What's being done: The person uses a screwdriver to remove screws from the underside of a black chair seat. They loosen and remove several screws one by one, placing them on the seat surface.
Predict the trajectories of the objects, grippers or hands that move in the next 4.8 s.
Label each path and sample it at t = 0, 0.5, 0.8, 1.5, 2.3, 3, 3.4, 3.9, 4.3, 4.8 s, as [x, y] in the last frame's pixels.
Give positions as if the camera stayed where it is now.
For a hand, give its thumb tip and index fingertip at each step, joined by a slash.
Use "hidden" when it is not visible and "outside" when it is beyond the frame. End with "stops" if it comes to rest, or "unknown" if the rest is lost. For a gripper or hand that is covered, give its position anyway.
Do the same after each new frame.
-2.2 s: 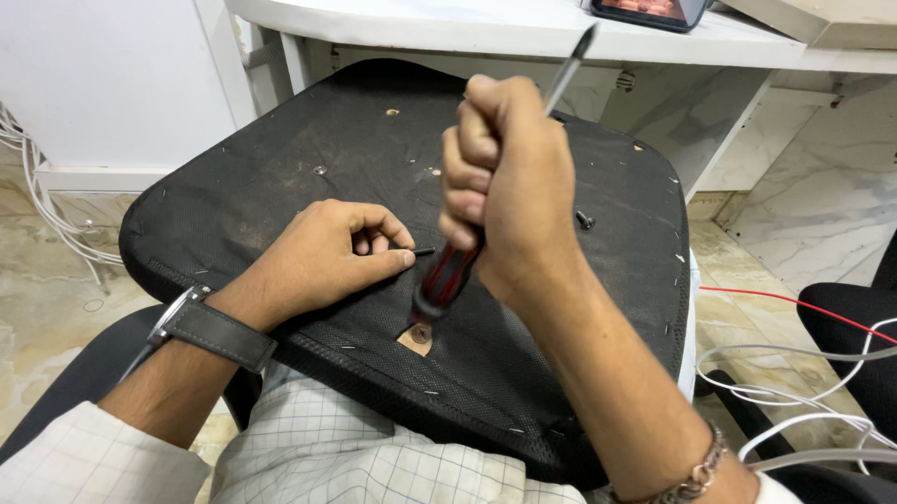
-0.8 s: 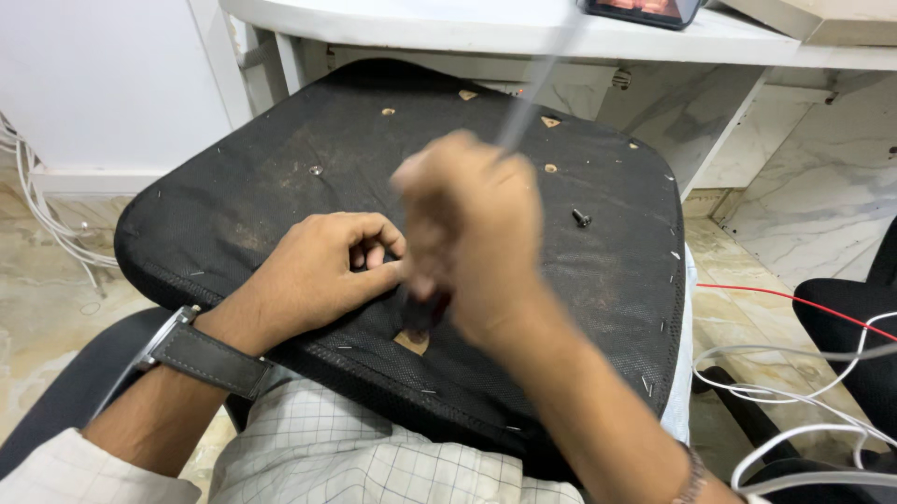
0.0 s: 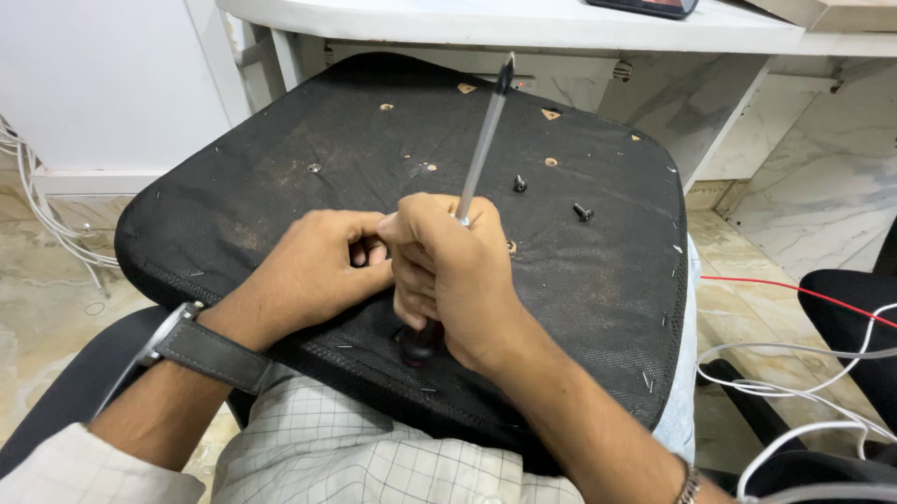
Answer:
red and black screwdriver: [458, 224] [458, 222] [475, 210] [454, 229] [459, 216] [457, 218] [505, 183] [511, 183] [515, 178] [521, 175]
right hand: [414, 208]/[426, 251] [415, 202]/[429, 250] [405, 207]/[442, 259] [395, 213]/[431, 270] [387, 216]/[415, 269] [391, 212]/[430, 262] [447, 179]/[479, 226] [456, 179]/[488, 222] [458, 175]/[490, 216] [466, 173]/[494, 216]

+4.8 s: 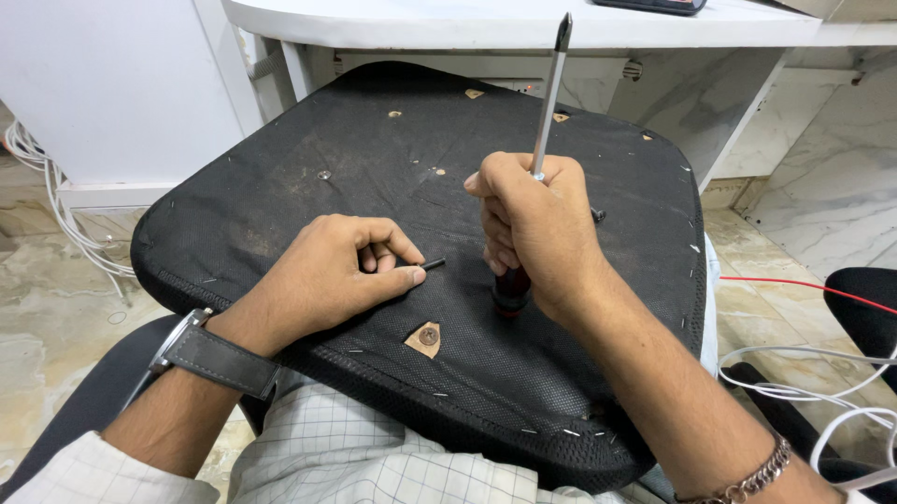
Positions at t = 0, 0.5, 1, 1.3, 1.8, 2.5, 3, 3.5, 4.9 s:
red and black screwdriver: [537, 178] [488, 223] [500, 265] [501, 268] [504, 267] [510, 272] [515, 267] [515, 273] [529, 279]
black screw: [432, 265] [426, 255] [419, 250] stops
left hand: [414, 278]/[410, 273] [408, 272]/[402, 266] [403, 267]/[396, 263] stops
right hand: [481, 177]/[511, 219] [443, 189]/[457, 197] [450, 257]/[417, 219] [456, 262]/[425, 238] [454, 263]/[429, 233] [460, 275]/[432, 243] [465, 271]/[439, 235] [461, 280]/[434, 245] [481, 280]/[456, 248]

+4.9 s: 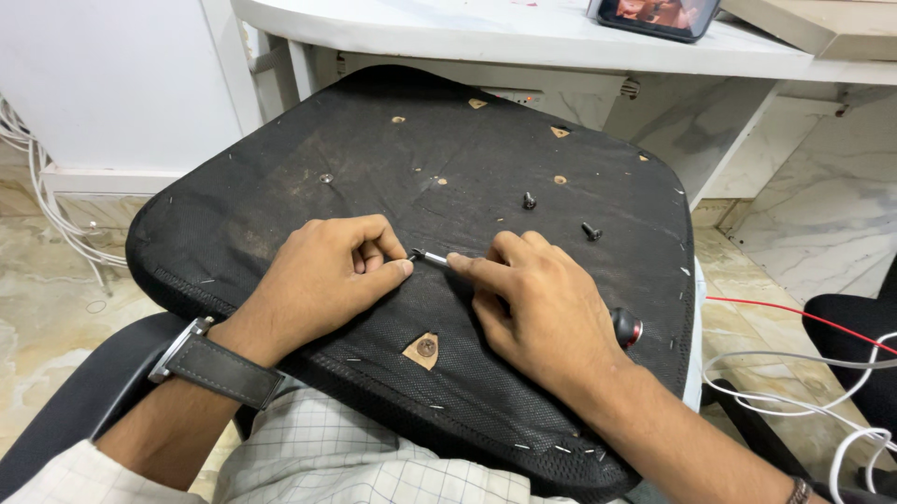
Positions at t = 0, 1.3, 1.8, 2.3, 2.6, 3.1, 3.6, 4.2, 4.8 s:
red and black screwdriver: [526, 293] [521, 292] [522, 290] [528, 292] [639, 253] [602, 325] [649, 323] [615, 314] [603, 307]
black screw: [412, 256] [412, 259] [413, 257] [417, 260] [383, 242] [494, 264] [548, 268] [525, 259] [519, 251]
left hand: [401, 271]/[394, 268] [399, 274]/[394, 270] [400, 273]/[393, 274] [403, 271]/[394, 268] [378, 221]/[361, 243] [509, 242]/[464, 277] [517, 282]/[507, 265] [521, 264]/[509, 255] [518, 262]/[503, 253]
right hand: [478, 292]/[454, 259] [472, 288]/[456, 265] [467, 288]/[463, 274] [477, 280]/[473, 263] [599, 183]/[586, 165] [495, 273]/[488, 248] [546, 259]/[560, 264] [536, 246]/[535, 255] [523, 241]/[523, 249]

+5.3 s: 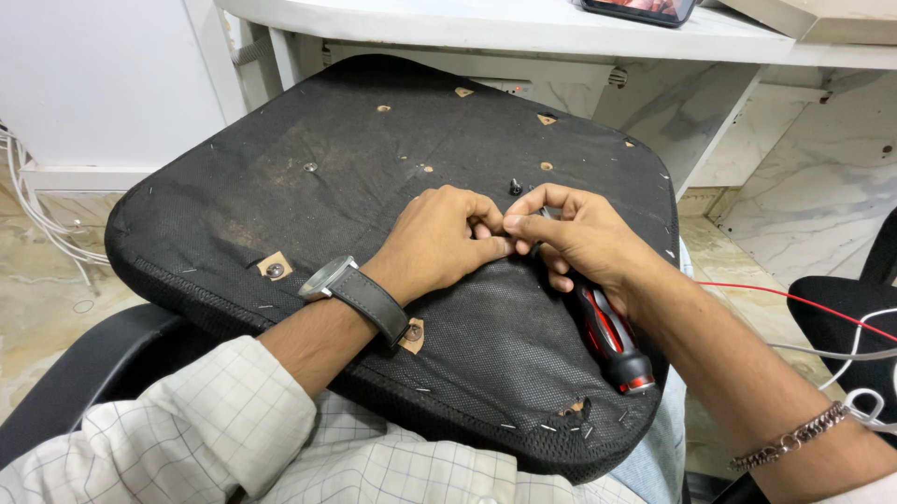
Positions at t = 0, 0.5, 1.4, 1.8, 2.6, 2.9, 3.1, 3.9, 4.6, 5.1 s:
red and black screwdriver: [582, 287] [581, 289] [579, 278] [581, 288] [582, 129] [557, 145] [547, 152] [574, 142] [538, 136] [550, 136]
right hand: [512, 225]/[517, 225] [512, 227]/[516, 230] [557, 197]/[528, 211] [598, 252]/[582, 238] [551, 163]/[533, 206] [525, 186]/[530, 213] [520, 192]/[523, 211] [532, 166]/[523, 200] [511, 176]/[509, 197] [514, 177]/[511, 202]

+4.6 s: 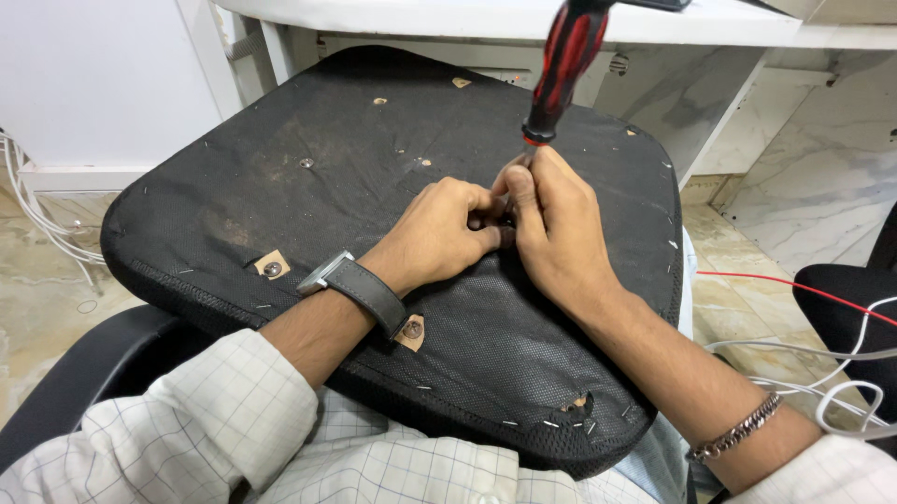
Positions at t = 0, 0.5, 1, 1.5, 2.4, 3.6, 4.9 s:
red and black screwdriver: [541, 126] [553, 126] [587, 125] [573, 122] [533, 117] [537, 118] [530, 122]
left hand: [505, 236]/[504, 220] [507, 239]/[503, 231] [512, 238]/[500, 230] [508, 239]/[498, 231] [512, 241]/[500, 232] [507, 237]/[500, 235] [499, 235]/[494, 236]
right hand: [513, 168]/[512, 189] [516, 169]/[513, 194] [541, 156]/[529, 181] [532, 160]/[524, 185] [507, 178]/[520, 196] [508, 178]/[511, 195] [512, 180]/[515, 190]

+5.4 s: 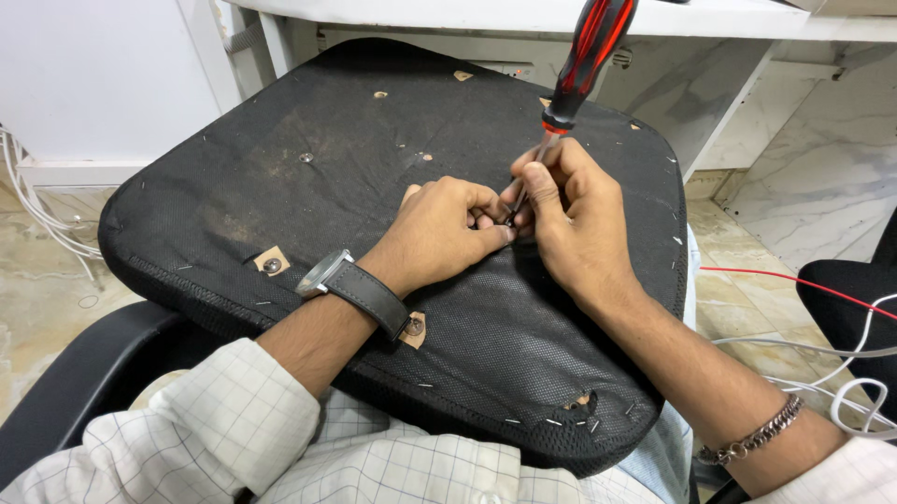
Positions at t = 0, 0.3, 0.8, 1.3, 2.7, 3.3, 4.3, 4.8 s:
right hand: [526, 165]/[524, 177] [515, 173]/[526, 183] [513, 177]/[519, 179] [511, 175]/[528, 198] [516, 175]/[514, 188] [520, 169]/[520, 191] [520, 170]/[518, 187] [517, 173]/[513, 182]

